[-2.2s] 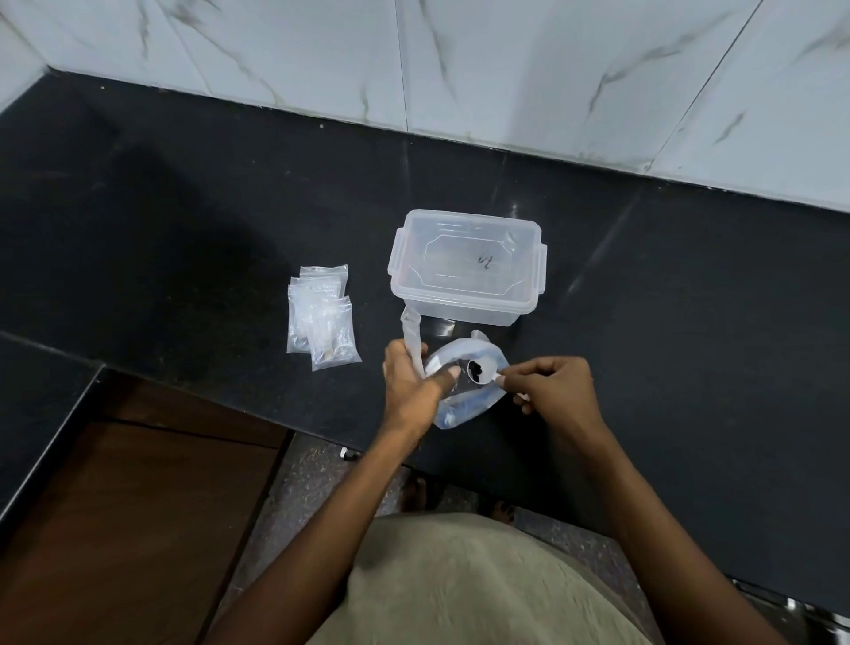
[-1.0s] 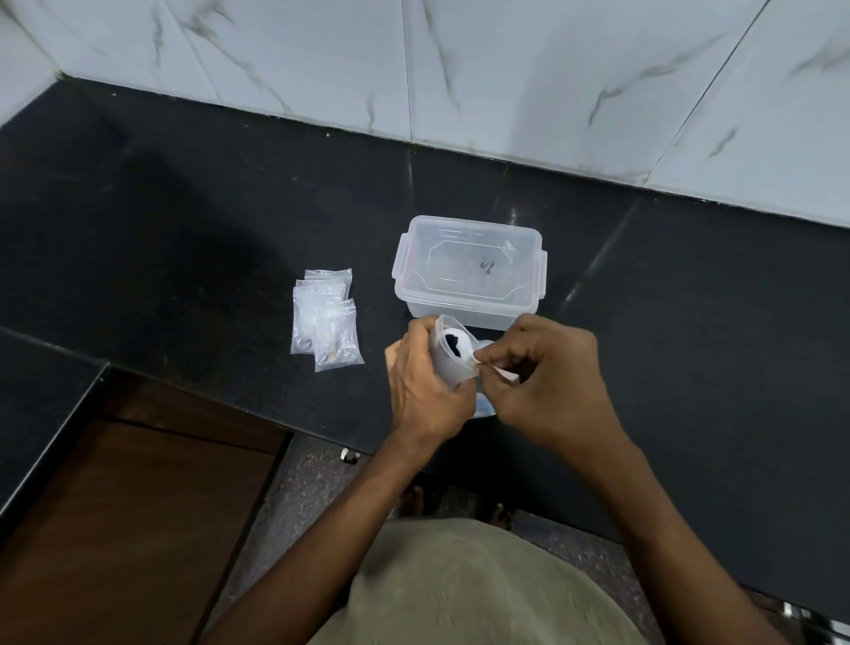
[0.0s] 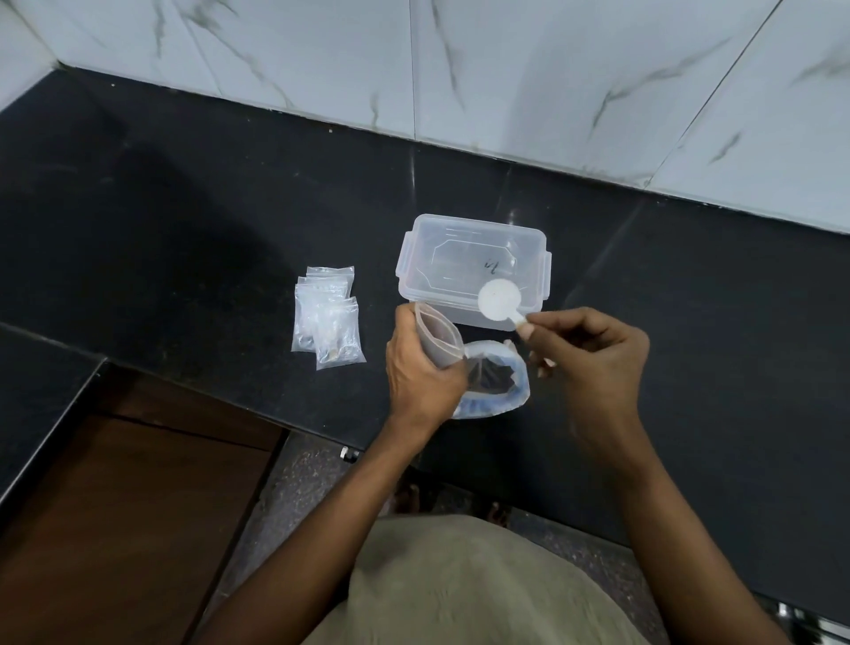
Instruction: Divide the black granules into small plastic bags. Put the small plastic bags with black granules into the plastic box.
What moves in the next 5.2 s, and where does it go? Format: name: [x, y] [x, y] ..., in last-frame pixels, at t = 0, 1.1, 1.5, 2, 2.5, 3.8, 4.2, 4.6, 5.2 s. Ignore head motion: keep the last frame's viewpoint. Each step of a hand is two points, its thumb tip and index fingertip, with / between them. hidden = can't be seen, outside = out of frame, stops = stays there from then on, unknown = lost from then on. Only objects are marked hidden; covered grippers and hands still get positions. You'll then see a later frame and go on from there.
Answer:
white plastic measuring scoop: [506, 306] hidden hidden hidden [562, 367] stops
small clear zip bag: [440, 340] [482, 372] [478, 372] [477, 380] [464, 395] [365, 352] [341, 338] [337, 331] [337, 346]
left hand: [489, 339]/[437, 320] [493, 372]/[484, 347] [458, 337]/[463, 340] [477, 352]/[482, 347] [463, 363]/[465, 362] [330, 329]/[340, 339] [323, 357]/[329, 346] [337, 359]/[345, 349] [450, 383]/[443, 392]
right hand: [524, 327]/[529, 322] [492, 349]/[493, 329] [499, 344]/[501, 343] [488, 358]/[493, 361] [463, 371]/[472, 370] [388, 338]/[389, 342] [363, 321]/[357, 325] [384, 330]/[377, 308] [516, 382]/[510, 366]

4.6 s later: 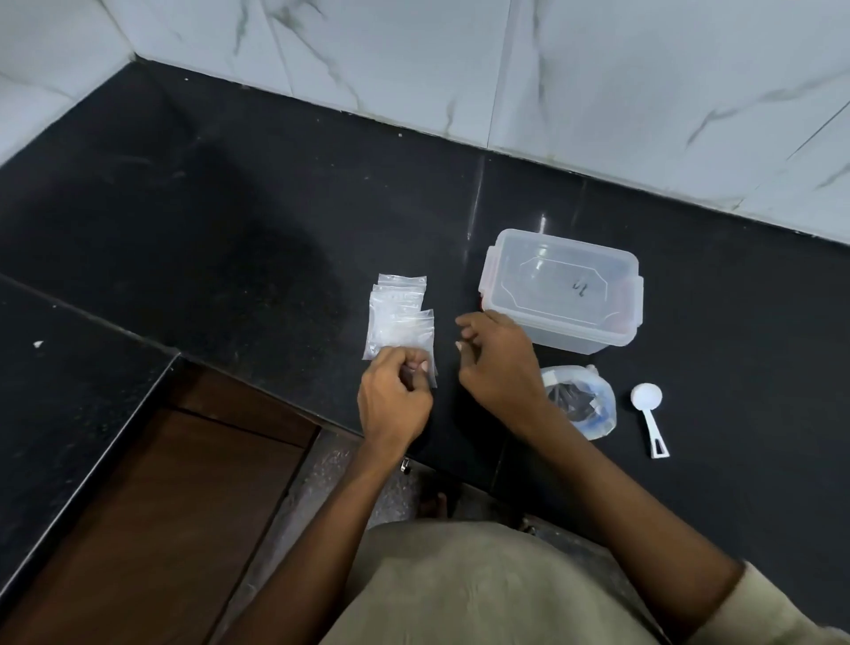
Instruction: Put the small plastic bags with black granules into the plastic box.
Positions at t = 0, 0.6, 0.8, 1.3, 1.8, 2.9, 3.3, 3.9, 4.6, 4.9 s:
large clear bag with blue zipper: [578, 402] [572, 416] [588, 419] [602, 431] [663, 436] [655, 431] [623, 422] [609, 414] [569, 401] [581, 408]
left hand: [417, 373]/[425, 364] [530, 407]/[523, 415] [548, 407]/[540, 404] [531, 407]/[537, 404] [615, 432]/[606, 414] [596, 424]/[620, 428] [519, 361]/[537, 374] [541, 363]/[543, 385] [489, 392]/[504, 395] [482, 411]/[498, 399]
right hand: [469, 347]/[461, 324] [605, 412]/[597, 395] [615, 412]/[619, 424] [621, 449]/[619, 431] [686, 423]/[700, 428] [692, 430]/[717, 441] [701, 440]/[720, 446] [653, 407]/[705, 363] [612, 420]/[612, 427] [647, 417]/[652, 417]

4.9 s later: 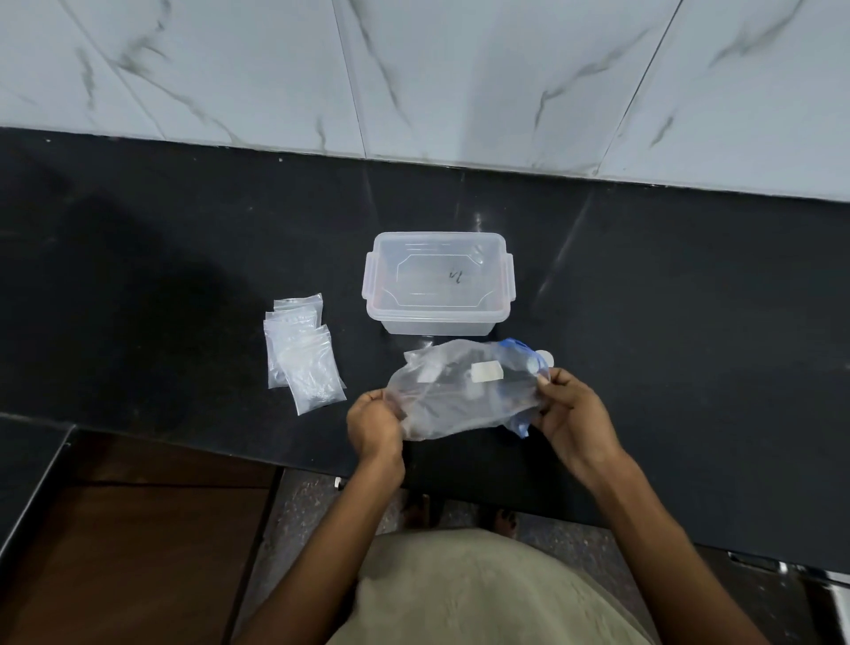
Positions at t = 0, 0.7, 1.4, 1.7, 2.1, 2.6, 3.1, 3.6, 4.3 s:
large clear bag with blue zipper: [465, 388] [478, 425] [482, 416] [490, 383] [488, 381] [484, 381] [468, 390] [461, 364] [486, 391]
left hand: [389, 412]/[402, 397] [418, 374]/[425, 375] [389, 381]/[397, 369] [405, 380]/[407, 392] [418, 409]/[420, 408] [411, 424]/[421, 407] [401, 405]/[394, 392] [499, 428]/[495, 376] [473, 333]/[479, 316]
right hand: [531, 382]/[531, 382] [525, 404]/[514, 393] [538, 402]/[534, 391] [544, 380]/[544, 370] [547, 371]/[547, 362] [521, 394]/[529, 360] [524, 438]/[525, 388] [522, 373]/[520, 354] [496, 340]/[503, 323]

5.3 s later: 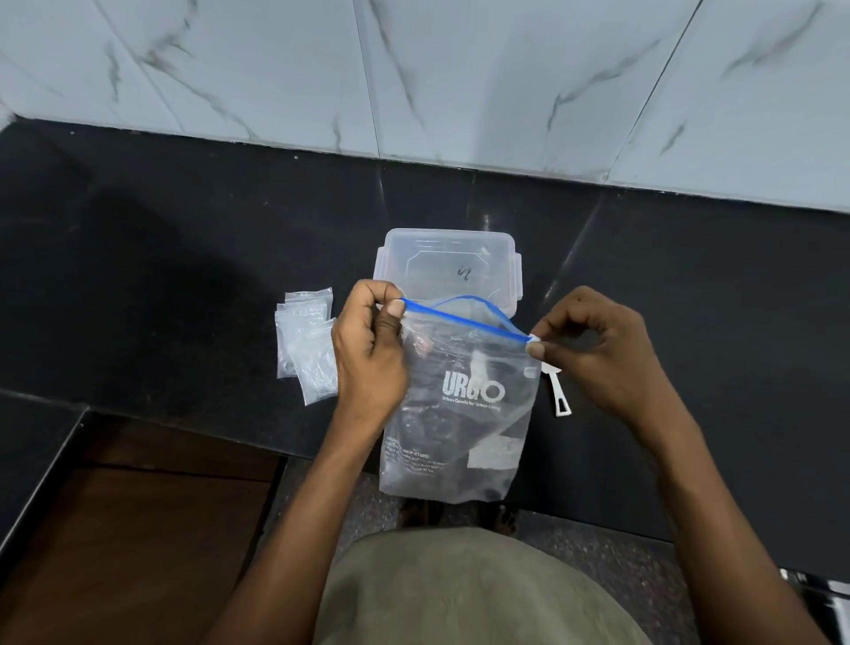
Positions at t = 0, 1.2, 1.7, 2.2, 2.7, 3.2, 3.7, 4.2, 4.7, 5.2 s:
large clear bag with blue zipper: [460, 402] [466, 397] [466, 387] [465, 389] [475, 398] [472, 399] [463, 412] [491, 402] [512, 402] [513, 396]
left hand: [392, 303]/[403, 308] [428, 298]/[411, 347] [418, 313]/[412, 354] [425, 317]/[421, 316] [425, 317]/[429, 326] [426, 313]/[432, 323] [420, 308]/[422, 316] [404, 314]/[403, 318] [465, 313]/[473, 316] [466, 302]/[466, 322]
right hand: [529, 351]/[536, 341] [549, 348]/[558, 355] [536, 358]/[553, 321] [533, 358]/[528, 340] [526, 367]/[539, 348] [522, 345]/[524, 345] [528, 345]/[527, 347] [511, 378]/[515, 360] [514, 369]/[520, 359] [520, 359]/[524, 359]

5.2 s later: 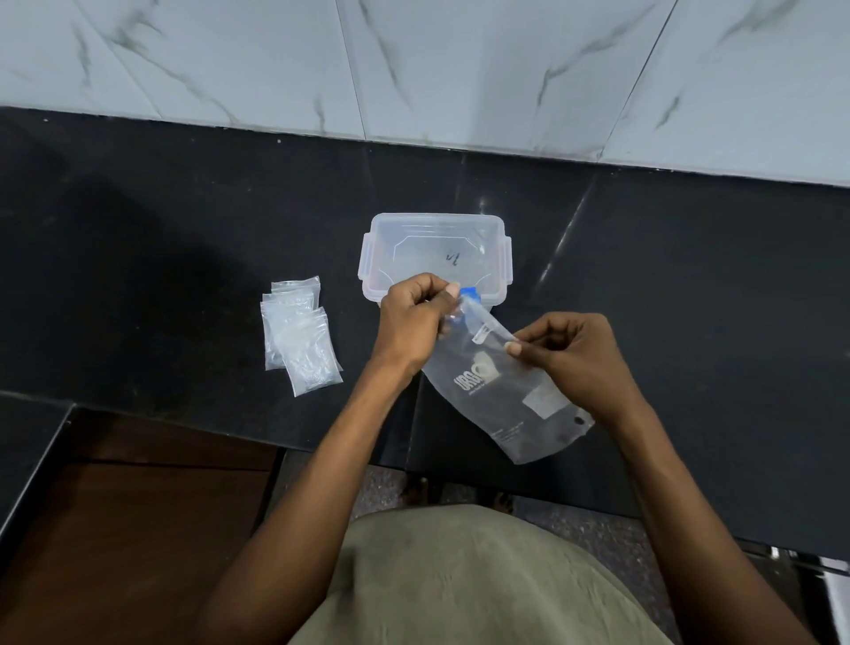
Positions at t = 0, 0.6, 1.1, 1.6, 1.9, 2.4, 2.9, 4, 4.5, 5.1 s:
large clear bag with blue zipper: [502, 383] [493, 401] [503, 415] [494, 422] [484, 411] [494, 402] [478, 374] [462, 365] [490, 336] [496, 319]
left hand: [453, 288]/[454, 309] [462, 298]/[476, 324] [482, 338]/[475, 315] [467, 343]/[457, 314] [463, 334]/[459, 311] [479, 318]/[477, 319] [434, 289]/[444, 293] [388, 300]/[399, 307] [432, 328]/[430, 325] [453, 315]/[437, 273]
right hand: [509, 346]/[514, 345] [513, 357]/[517, 369] [512, 326]/[510, 294] [498, 325]/[499, 328] [516, 325]/[524, 315] [498, 344]/[491, 340] [528, 341]/[525, 343] [527, 349]/[527, 355] [552, 344]/[553, 341] [534, 329]/[534, 326]

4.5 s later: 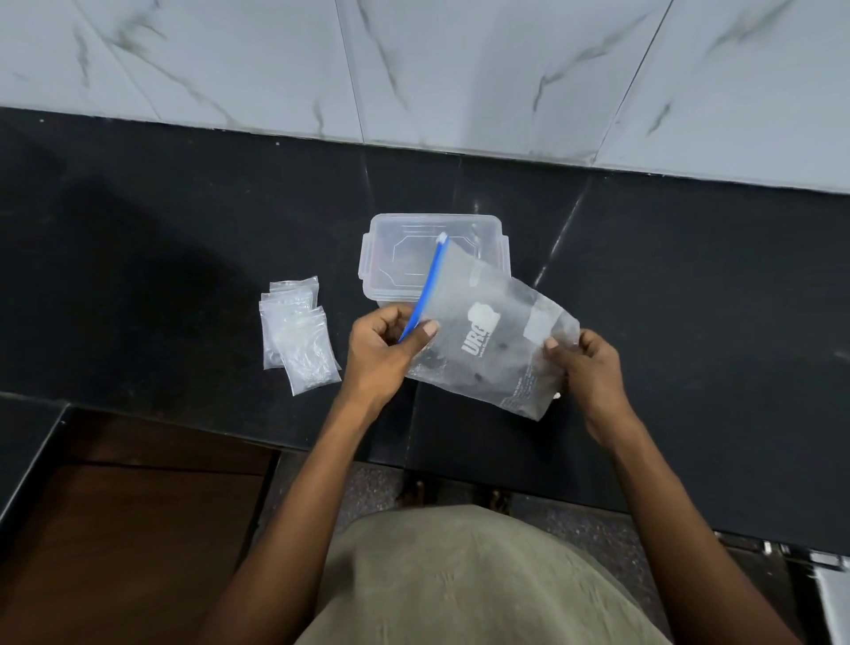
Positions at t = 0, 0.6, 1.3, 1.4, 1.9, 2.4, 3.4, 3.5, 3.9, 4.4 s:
large clear bag with blue zipper: [489, 332] [495, 316] [490, 329] [495, 324] [540, 344] [679, 310] [662, 319] [660, 319] [657, 319] [654, 329]
left hand: [431, 325]/[430, 323] [453, 312]/[437, 271] [432, 331]/[425, 323] [453, 349]/[451, 309] [480, 311]/[480, 309] [646, 320]/[636, 291] [643, 331]/[650, 296] [639, 335]/[640, 299] [635, 330]/[633, 298] [541, 338]/[544, 327]
right hand: [549, 342]/[550, 339] [531, 327]/[532, 324] [536, 338]/[548, 313] [531, 346]/[542, 297] [593, 326]/[590, 326] [693, 315]/[708, 304] [642, 334]/[664, 300] [646, 336]/[666, 299] [638, 334]/[661, 300] [566, 369]/[578, 364]

